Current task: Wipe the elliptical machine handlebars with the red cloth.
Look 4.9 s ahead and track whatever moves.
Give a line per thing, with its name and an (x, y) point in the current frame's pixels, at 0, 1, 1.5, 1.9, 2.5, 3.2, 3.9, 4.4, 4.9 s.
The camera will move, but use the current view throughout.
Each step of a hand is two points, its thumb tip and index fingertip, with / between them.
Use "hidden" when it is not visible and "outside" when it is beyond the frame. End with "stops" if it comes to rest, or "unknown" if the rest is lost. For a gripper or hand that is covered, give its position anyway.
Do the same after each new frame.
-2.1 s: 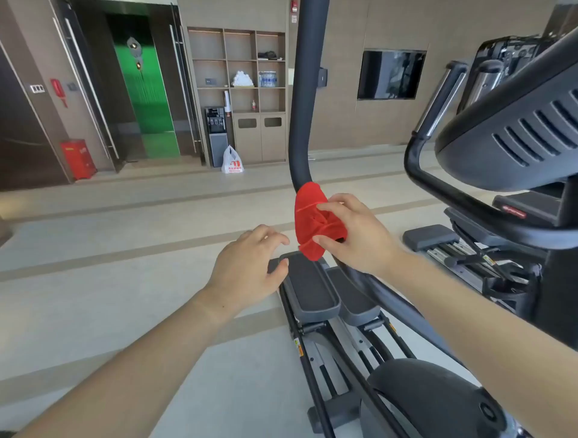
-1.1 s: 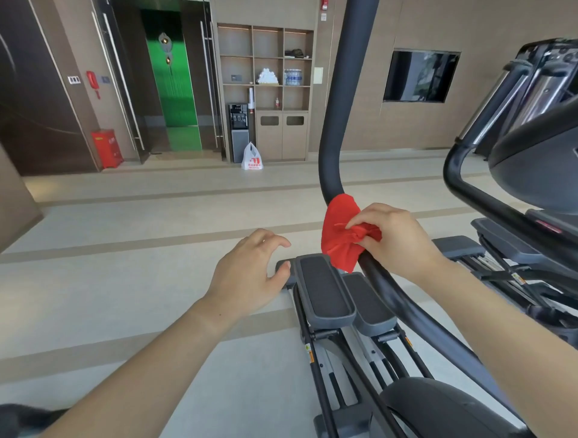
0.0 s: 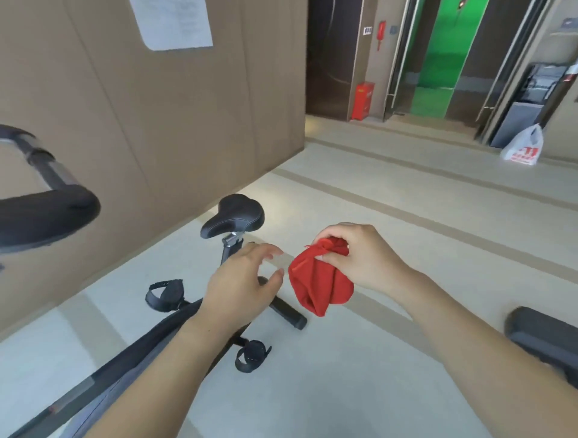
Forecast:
red cloth: (319, 276) (201, 247) (135, 284) outside hidden hidden hidden hidden hidden
left hand: (281, 268)/(283, 251) (173, 267)/(164, 257) (84, 304)/(70, 293) outside unknown
right hand: (319, 256)/(314, 251) (186, 239)/(183, 236) (107, 276)/(96, 274) outside unknown

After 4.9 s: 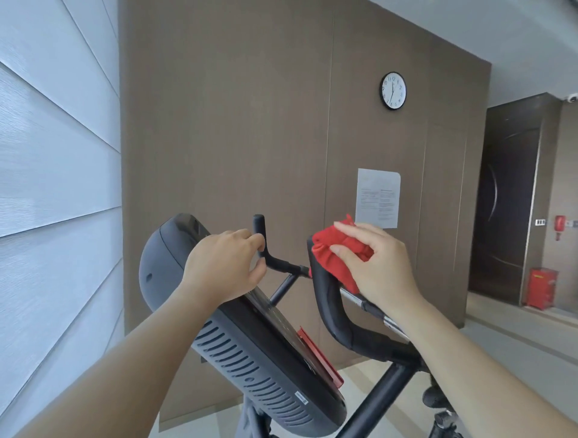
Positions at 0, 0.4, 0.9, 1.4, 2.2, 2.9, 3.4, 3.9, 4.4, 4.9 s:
red cloth: (340, 253) (321, 252) (319, 239) (338, 243) (322, 262) (335, 283) (313, 243) (322, 252) (319, 254) (325, 251)
left hand: (264, 254)/(261, 246) (265, 254)/(262, 248) (261, 251)/(259, 244) (259, 250)/(257, 246) (258, 271)/(250, 270) (258, 276)/(239, 287) (256, 274)/(236, 289) (254, 276)/(233, 292) stops
right hand: (333, 247)/(333, 220) (317, 256)/(313, 230) (316, 237)/(312, 210) (333, 241)/(329, 219) (324, 269)/(318, 244) (332, 283)/(332, 251) (313, 244)/(310, 214) (324, 256)/(320, 233) (322, 258)/(316, 236) (321, 287)/(309, 266)

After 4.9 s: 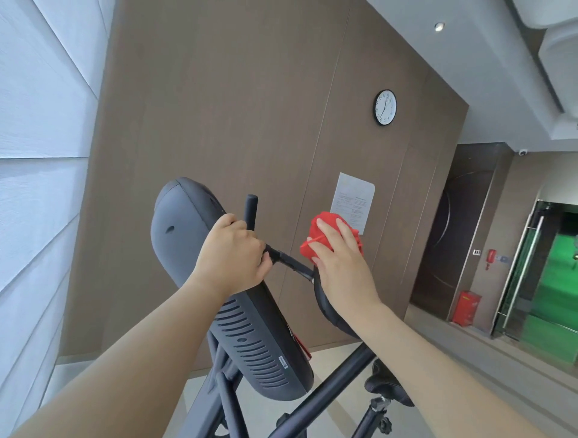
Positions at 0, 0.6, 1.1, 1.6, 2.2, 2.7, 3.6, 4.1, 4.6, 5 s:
red cloth: (331, 237) (333, 279) (339, 283) (324, 265) (326, 266) (331, 305) (345, 240) (342, 242) (352, 237) (345, 265)
right hand: (321, 267)/(313, 247) (332, 281)/(337, 257) (336, 281)/(343, 257) (318, 272)/(327, 250) (322, 266)/(332, 246) (321, 323)/(323, 301) (339, 230)/(358, 208) (335, 232)/(343, 220) (346, 226)/(346, 228) (364, 251)/(333, 277)

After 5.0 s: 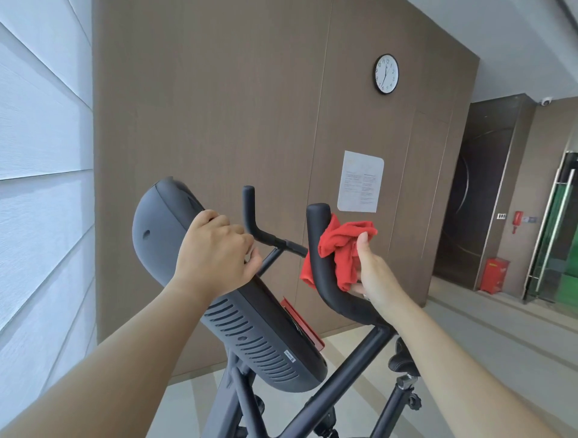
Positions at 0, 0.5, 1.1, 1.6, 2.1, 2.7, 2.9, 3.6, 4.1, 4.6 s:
red cloth: (341, 249) (337, 245) (338, 277) (347, 301) (335, 296) (359, 315) (354, 308) (350, 290) (360, 320) (358, 326)
right hand: (358, 232)/(332, 263) (331, 244)/(331, 216) (333, 274)/(330, 258) (337, 313)/(341, 286) (311, 310)/(341, 270) (331, 320)/(352, 287) (328, 322)/(347, 283) (341, 275)/(347, 249) (352, 303)/(352, 280) (350, 322)/(348, 286)

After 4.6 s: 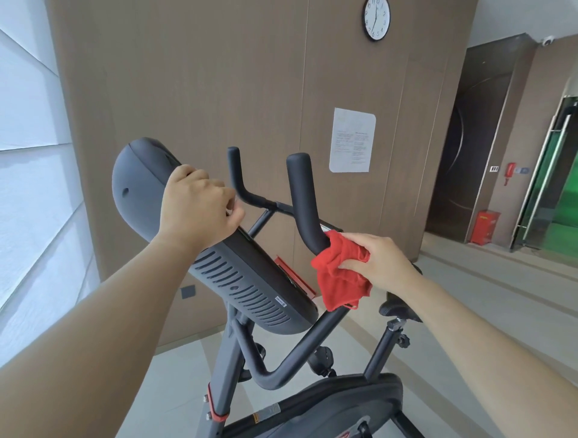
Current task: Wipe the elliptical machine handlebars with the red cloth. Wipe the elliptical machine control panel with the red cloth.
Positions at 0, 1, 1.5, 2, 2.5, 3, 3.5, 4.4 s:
red cloth: (341, 269) (375, 258) (374, 268) (365, 264) (366, 264) (360, 264) (367, 269) (391, 273)
left hand: (232, 194)/(216, 211) (278, 212)/(283, 220) (324, 260)/(329, 256) (273, 255)/(265, 255) (271, 254)/(261, 254) (274, 259)/(264, 258) (337, 232)/(332, 217) (401, 247)/(372, 250)
right hand: (333, 266)/(331, 234) (365, 240)/(364, 229) (365, 251)/(356, 244) (354, 252)/(346, 244) (354, 247)/(349, 239) (348, 250)/(346, 239) (370, 247)/(363, 238) (396, 255)/(382, 252)

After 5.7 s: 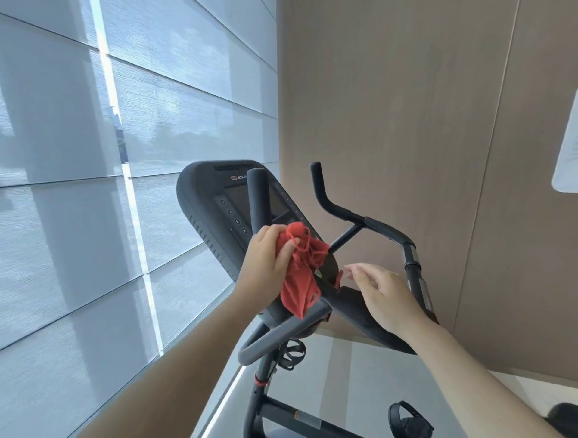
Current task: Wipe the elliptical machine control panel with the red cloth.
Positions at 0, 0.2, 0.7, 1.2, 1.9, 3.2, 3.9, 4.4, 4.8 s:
red cloth: (299, 267) (249, 226) (260, 213) (270, 257) (299, 286) (301, 292) (320, 321) (361, 308) (361, 316)
left hand: (294, 238)/(295, 235) (226, 197)/(232, 202) (254, 186)/(252, 185) (267, 233)/(262, 231) (312, 271)/(283, 253) (308, 264)/(281, 254) (324, 283)/(314, 276) (371, 282)/(363, 281) (373, 281)/(368, 283)
right hand: (355, 268)/(342, 268) (335, 260)/(323, 259) (330, 262)/(324, 270) (331, 262)/(321, 265) (380, 290)/(366, 295) (385, 293)/(369, 292) (388, 291)/(374, 297) (412, 286)/(395, 288) (417, 291)/(403, 316)

